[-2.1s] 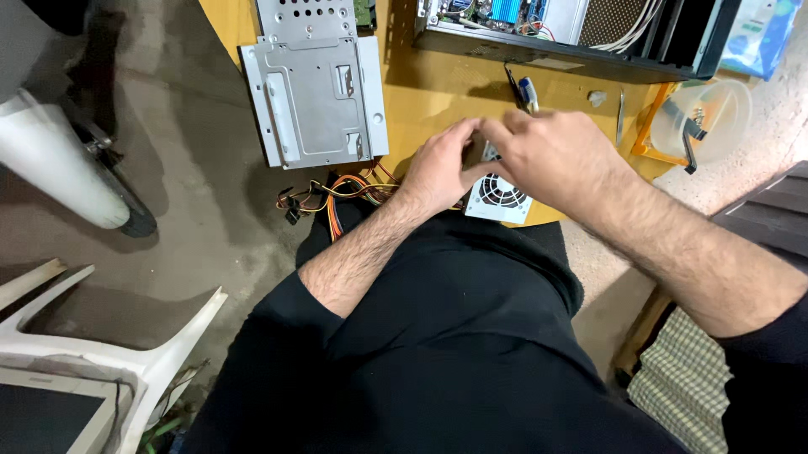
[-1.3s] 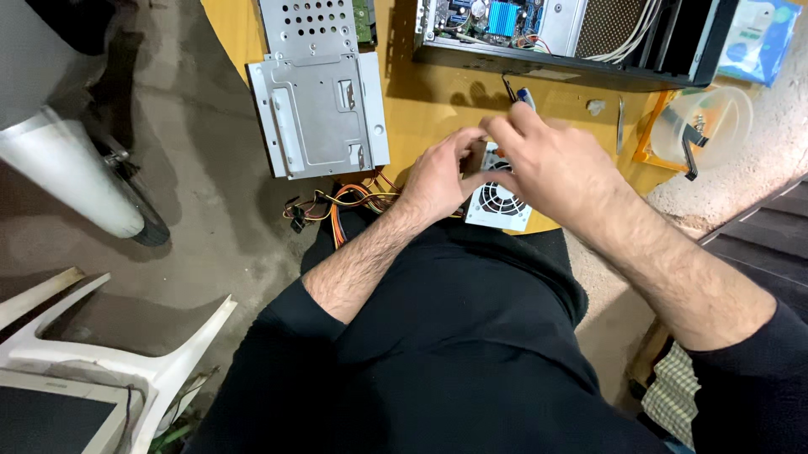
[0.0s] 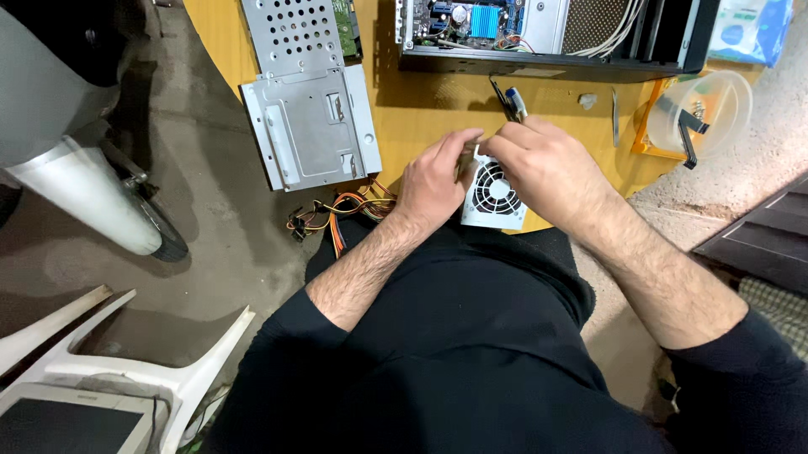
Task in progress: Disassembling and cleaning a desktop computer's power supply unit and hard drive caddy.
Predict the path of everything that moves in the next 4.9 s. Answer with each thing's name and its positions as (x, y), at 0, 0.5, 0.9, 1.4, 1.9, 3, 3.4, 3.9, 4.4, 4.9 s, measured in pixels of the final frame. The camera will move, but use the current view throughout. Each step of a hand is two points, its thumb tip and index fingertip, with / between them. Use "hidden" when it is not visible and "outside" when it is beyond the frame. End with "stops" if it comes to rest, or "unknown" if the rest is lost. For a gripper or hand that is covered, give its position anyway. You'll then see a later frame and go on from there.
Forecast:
red and orange screwdriver: hidden (515, 160) (509, 157) (494, 149) hidden hidden (511, 156) (562, 193) (538, 210) (529, 208)
left hand: (472, 164)/(479, 131) (474, 168)/(475, 128) (475, 168)/(475, 128) (473, 166)/(474, 128) (471, 168)/(470, 132) (474, 166)/(474, 129) (474, 157)/(486, 131) (492, 150)/(519, 131) (492, 153)/(514, 141) (491, 156)/(517, 141)
right hand: (501, 155)/(498, 155) (510, 158)/(508, 162) (505, 157)/(505, 157) (497, 153)/(494, 145) (459, 154)/(478, 126) (492, 152)/(482, 148) (517, 159)/(508, 150) (549, 193)/(553, 182) (523, 206)/(528, 199) (514, 208)/(518, 200)

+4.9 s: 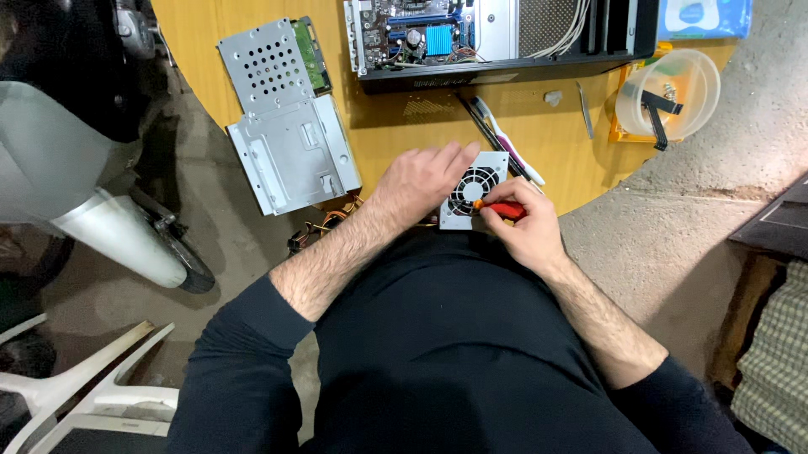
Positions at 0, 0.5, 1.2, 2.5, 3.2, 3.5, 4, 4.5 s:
red and orange screwdriver: (497, 208) (497, 206) (498, 206) (490, 164) (471, 159) (461, 161) (447, 160) (453, 156)
left hand: (453, 163)/(475, 146) (449, 158)/(472, 139) (448, 161)/(464, 133) (444, 173)/(433, 131) stops
right hand: (484, 209)/(486, 201) (484, 207)/(485, 200) (486, 205)/(489, 200) (477, 167)/(490, 148) (468, 159)/(465, 149) (460, 158)/(455, 150) (448, 163)/(447, 154) (446, 156)/(449, 143)

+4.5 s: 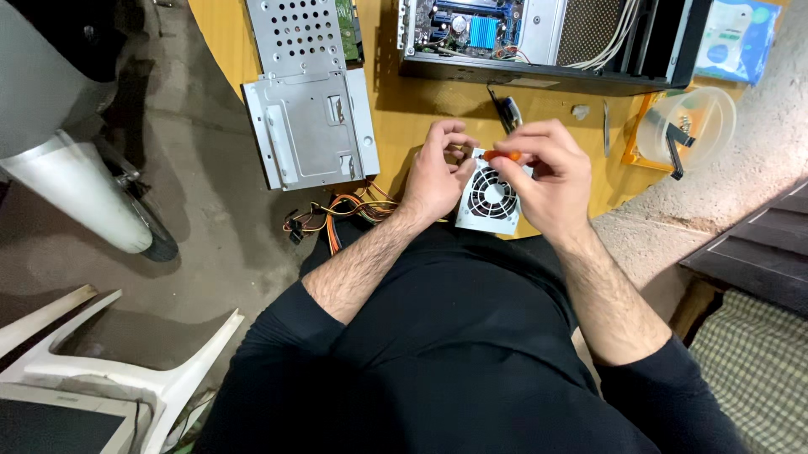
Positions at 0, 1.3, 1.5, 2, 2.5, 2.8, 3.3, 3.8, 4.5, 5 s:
red and orange screwdriver: (500, 155) (567, 221) (559, 226) (548, 202) (530, 219) (507, 224) (494, 225) (484, 227) stops
grey power supply unit with fan grille and cables: (490, 193) (493, 194) (493, 194) (493, 194) (493, 193) (496, 182) stops
left hand: (472, 164)/(463, 129) (584, 128)/(609, 116) (587, 118)/(603, 117) (498, 142)/(496, 131) (471, 237)/(492, 149) (471, 226)/(489, 144) (471, 225)/(485, 141) (467, 225)/(482, 139) (469, 226)/(480, 146) (491, 224)/(502, 178)
right hand: (492, 154)/(500, 141) (595, 190)/(588, 184) (580, 196)/(576, 190) (585, 185)/(566, 184) (512, 222)/(529, 202) (491, 225)/(501, 213) (483, 227)/(485, 218) (472, 235)/(495, 231) (477, 229)/(482, 218) (480, 231)/(484, 218)

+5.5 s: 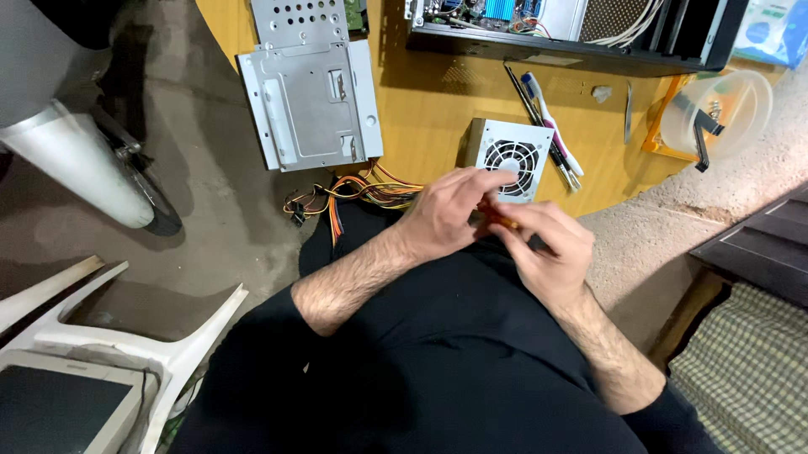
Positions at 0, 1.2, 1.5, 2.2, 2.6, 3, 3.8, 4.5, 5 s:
red and orange screwdriver: (497, 218) (498, 213) (508, 205) (541, 206) (536, 207) stops
left hand: (509, 213)/(520, 173) (476, 215)/(498, 150) (466, 203)/(491, 153) (477, 200)/(501, 176) (476, 193)/(507, 175) (490, 197)/(517, 182) (500, 211)/(521, 195) (497, 206)/(510, 197) (503, 209)/(515, 190)
right hand: (494, 221)/(499, 207) (487, 213)/(495, 199) (502, 207)/(513, 190) (552, 199)/(563, 187) (541, 201)/(553, 187) stops

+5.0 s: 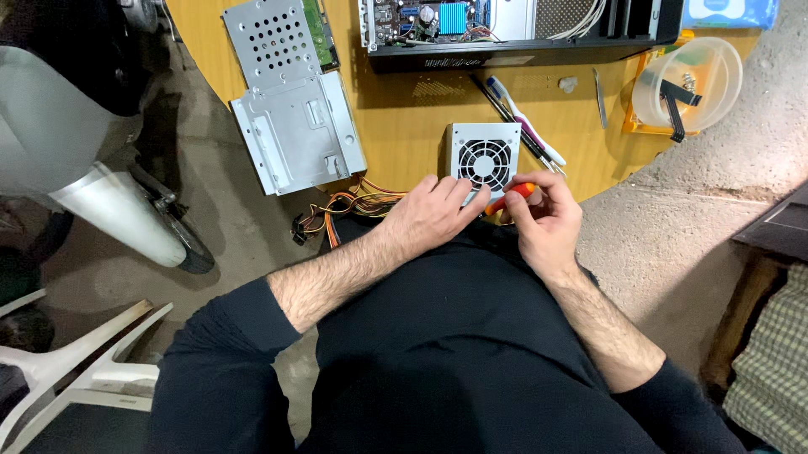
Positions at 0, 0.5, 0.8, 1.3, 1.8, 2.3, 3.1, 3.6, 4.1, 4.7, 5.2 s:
red and orange screwdriver: (505, 201) (512, 200) (524, 204) (539, 196) (593, 148) (552, 205) (528, 209) (512, 213) (531, 200) (526, 199) (532, 205)
left hand: (479, 206)/(487, 187) (484, 160)/(499, 143) (580, 104)/(595, 91) (544, 83)/(563, 73) (476, 213)/(474, 185) (498, 216)/(502, 145) (500, 210)/(503, 126) stops
right hand: (509, 193)/(517, 178) (521, 192)/(528, 177) (533, 194)/(542, 181) (544, 191)/(555, 173) (589, 145)/(616, 135) (539, 199)/(559, 194) (520, 210)/(520, 191) (497, 220)/(509, 204) (530, 203)/(549, 194) (537, 201)/(530, 193) (530, 207)/(526, 193)

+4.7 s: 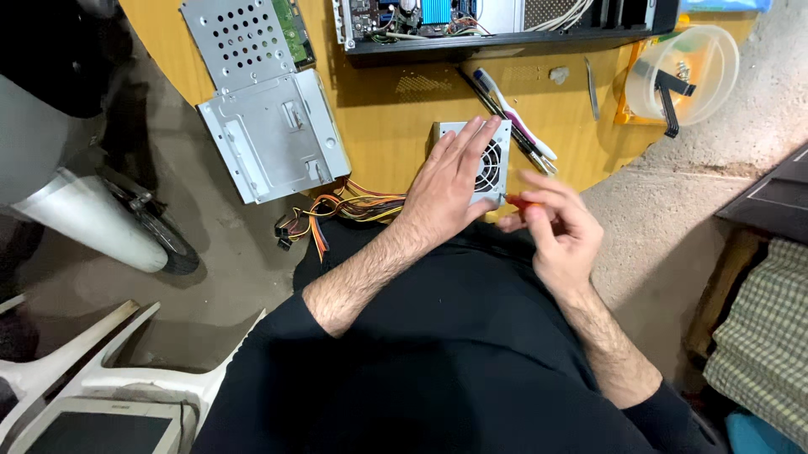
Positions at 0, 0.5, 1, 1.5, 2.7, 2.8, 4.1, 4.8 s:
red and orange screwdriver: (519, 203) (525, 208) (528, 201) (535, 203) (524, 203) (527, 202) (528, 203) (568, 205)
left hand: (491, 208)/(495, 124) (494, 208)/(496, 125) (494, 209)/(495, 124) (494, 208)/(496, 124) (493, 202)/(517, 150) (494, 202)/(517, 150) (498, 202)/(520, 146) (524, 154)/(562, 130)
right hand: (531, 205)/(524, 197) (523, 211)/(519, 196) (531, 204)/(535, 171) (542, 201)/(556, 183) (521, 207)/(531, 195) (529, 208)/(536, 188) (518, 203)/(534, 188) (592, 193)/(600, 193)

